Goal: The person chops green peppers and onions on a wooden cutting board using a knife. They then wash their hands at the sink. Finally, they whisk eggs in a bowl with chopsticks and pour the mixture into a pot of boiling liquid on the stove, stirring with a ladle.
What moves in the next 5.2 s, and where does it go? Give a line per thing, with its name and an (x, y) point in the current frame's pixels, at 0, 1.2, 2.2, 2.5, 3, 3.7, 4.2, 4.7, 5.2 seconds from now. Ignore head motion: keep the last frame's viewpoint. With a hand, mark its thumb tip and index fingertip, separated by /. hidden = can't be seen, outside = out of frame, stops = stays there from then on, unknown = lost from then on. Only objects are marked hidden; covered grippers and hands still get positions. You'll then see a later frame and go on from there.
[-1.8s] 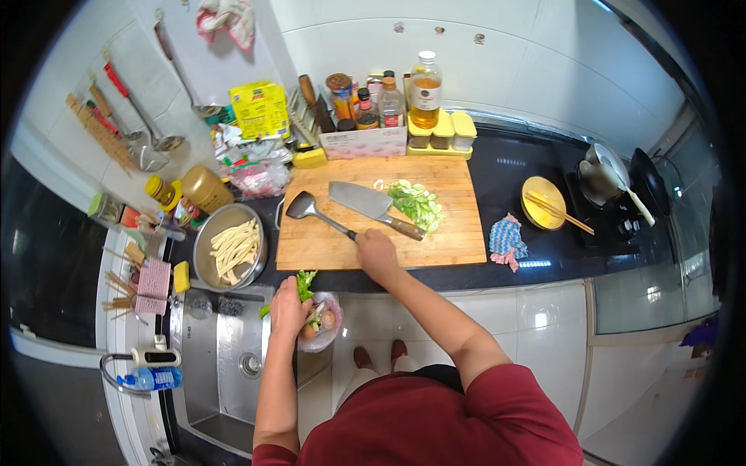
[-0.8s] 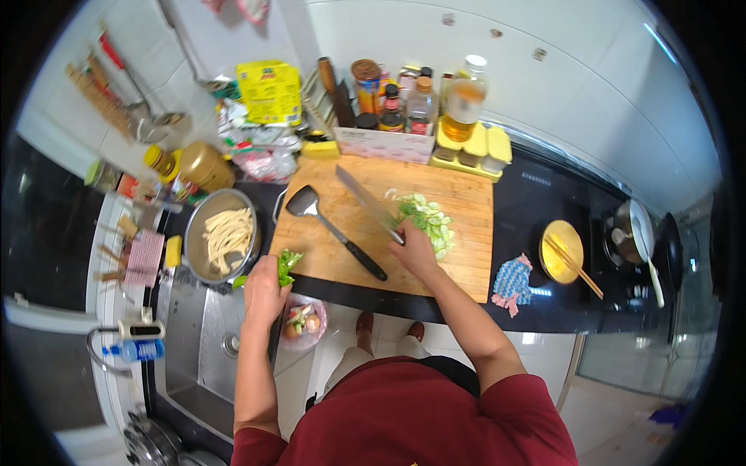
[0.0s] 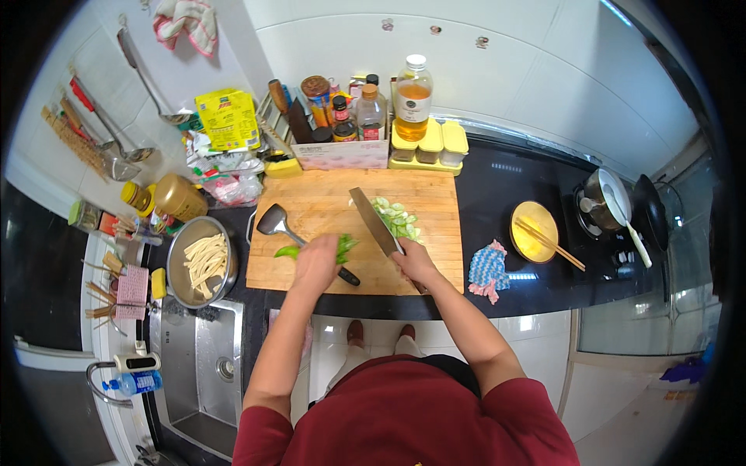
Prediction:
cleaver with wooden handle: (379, 227) (398, 224) (395, 239) (391, 239) (401, 238) (413, 220) (398, 211) (395, 217) (399, 231)
bunch of green peppers: (330, 247) (367, 252) (364, 240) (364, 241) (361, 245) (362, 235) (354, 237) (362, 237) (377, 246)
left hand: (338, 261)/(336, 246) (362, 247)/(362, 239) (364, 256)/(368, 245) (364, 256)/(369, 246) (353, 260)/(361, 249) (363, 256)/(366, 239) (351, 286)/(349, 267) (356, 264)/(352, 243) (376, 264)/(374, 242)
right hand: (393, 254)/(395, 252) (413, 258)/(417, 254) (423, 268)/(425, 262) (422, 266)/(422, 262) (426, 272)/(429, 265) (440, 245)/(443, 242) (420, 234)/(423, 232) (417, 246)/(422, 239) (429, 261)/(433, 256)

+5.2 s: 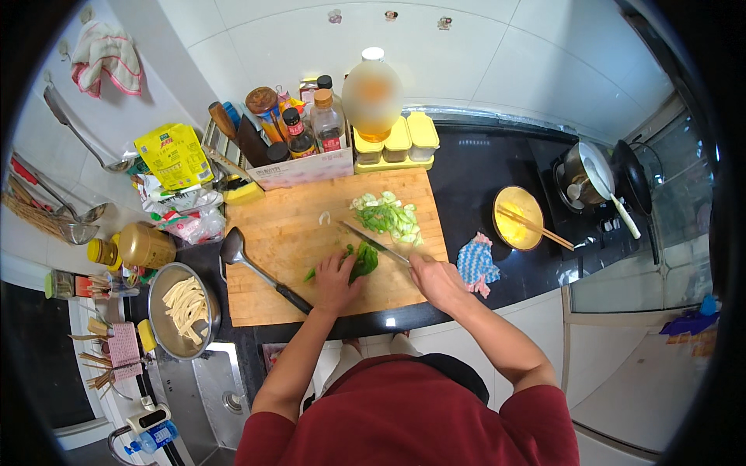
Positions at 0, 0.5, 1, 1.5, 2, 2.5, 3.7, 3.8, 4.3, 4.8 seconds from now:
cleaver with wooden handle: (379, 246) (377, 251) (366, 246) (376, 255) (361, 247) (384, 248) (405, 281) (405, 280) (418, 278) (418, 279)
left hand: (360, 279)/(353, 257) (354, 281)/(357, 268) (355, 279)/(358, 270) (356, 277)/(359, 268) (358, 277)/(358, 270) (351, 256)/(351, 252) (391, 290)/(394, 277) (391, 292)/(394, 278) (398, 292)/(404, 276) (397, 287)/(402, 278)
right hand: (415, 271)/(418, 264) (421, 270)/(415, 262) (401, 267)/(400, 262) (413, 275)/(415, 272) (394, 268)/(395, 264) (414, 274)/(421, 271) (437, 319)/(436, 312) (437, 319)/(436, 312) (443, 319)/(444, 313) (443, 317)/(443, 311)

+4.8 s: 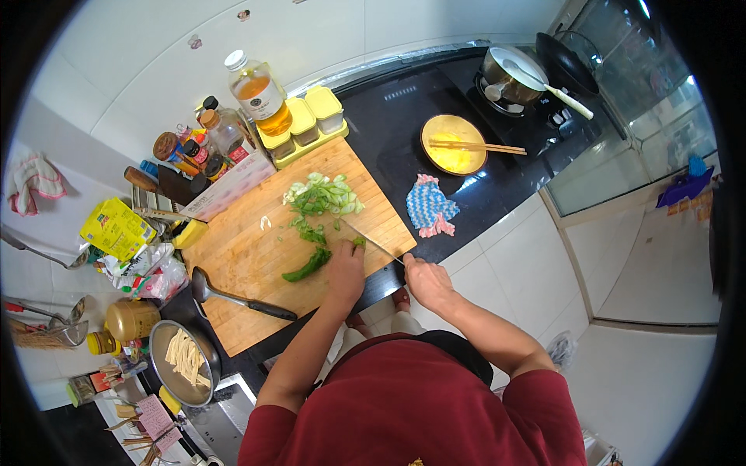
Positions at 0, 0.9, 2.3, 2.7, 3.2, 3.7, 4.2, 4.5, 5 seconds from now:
cleaver with wooden handle: (374, 243) (377, 246) (361, 239) (370, 239) (383, 221) (340, 225) (292, 251) (317, 225) (335, 224)
left hand: (359, 260)/(360, 249) (363, 264)/(360, 247) (356, 278)/(362, 258) (296, 253)/(301, 234) (368, 243)/(371, 237) (340, 283)/(338, 281) (291, 367)/(275, 362) (280, 362)/(257, 347) (303, 274)/(287, 252)
right hand: (414, 271)/(412, 265) (415, 274)/(414, 269) (396, 268)/(395, 261) (404, 265)/(402, 255) (414, 254)/(420, 251) (379, 248)/(385, 242) (336, 263)/(340, 256) (359, 244)/(365, 239) (374, 247)/(379, 242)

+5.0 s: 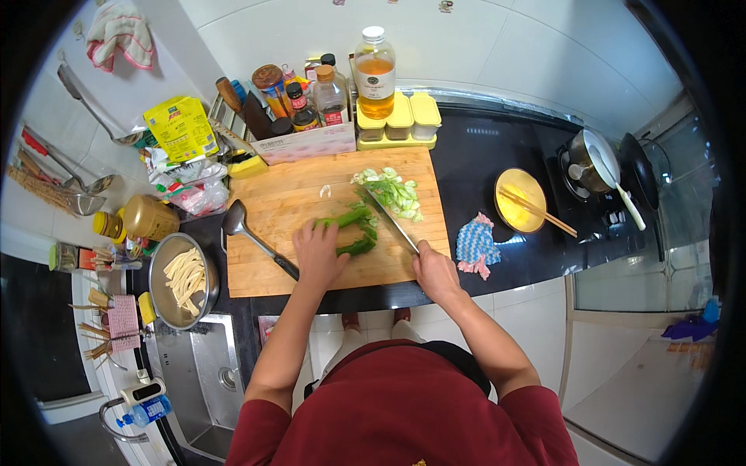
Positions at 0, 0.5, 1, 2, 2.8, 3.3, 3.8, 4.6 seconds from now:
cleaver with wooden handle: (392, 221) (377, 235) (376, 238) (357, 231) (358, 234) (353, 227) (357, 233) (346, 232)
left hand: (340, 253)/(336, 226) (345, 253)/(347, 236) (346, 253)/(348, 239) (348, 250)/(349, 241) (349, 255)/(349, 245) (336, 255)/(341, 244) stops
right hand: (417, 258)/(423, 256) (407, 267)/(412, 263) (412, 263)/(413, 261) (389, 260)/(388, 253) (388, 260)/(388, 253) (385, 254)/(385, 248) (392, 259)/(391, 253) (378, 257)/(377, 252)

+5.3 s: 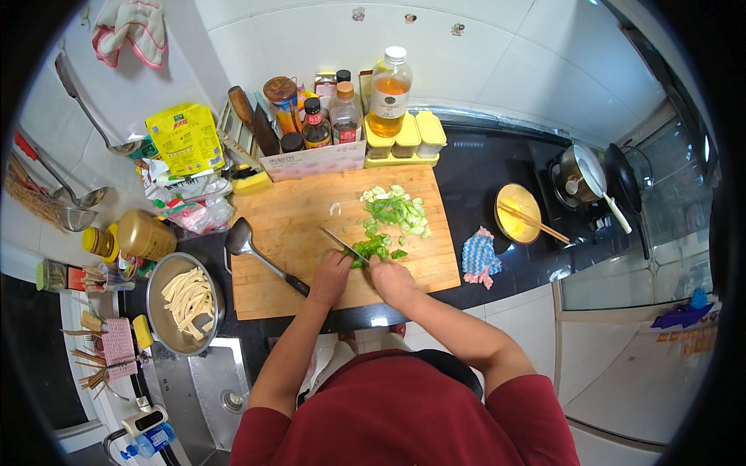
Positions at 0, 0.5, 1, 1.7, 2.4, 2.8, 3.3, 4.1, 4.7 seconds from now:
left hand: (345, 269)/(350, 262) (337, 273)/(340, 265) (338, 271)/(341, 265) (338, 270)/(340, 265) (345, 263)/(348, 258) (345, 263)/(347, 257) (346, 265)/(347, 260) (345, 264)/(347, 261) (335, 266)/(334, 257)

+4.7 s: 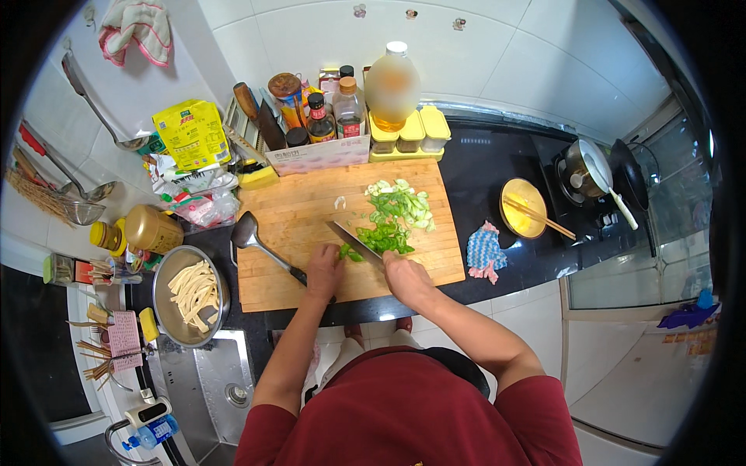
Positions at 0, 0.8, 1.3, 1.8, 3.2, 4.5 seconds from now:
cleaver with wooden handle: (358, 246) (343, 247) (402, 235) (408, 241) (400, 217) (416, 225)
left hand: (340, 260)/(339, 250) (341, 260)/(342, 254) (347, 269)/(337, 250) (344, 264)/(335, 246) (361, 261)/(354, 235) (371, 217)/(370, 203)
right hand: (393, 270)/(393, 265) (373, 269)/(371, 264) (428, 270)/(430, 264) (432, 276)/(432, 271) (425, 252)/(425, 247) (447, 254)/(445, 247)

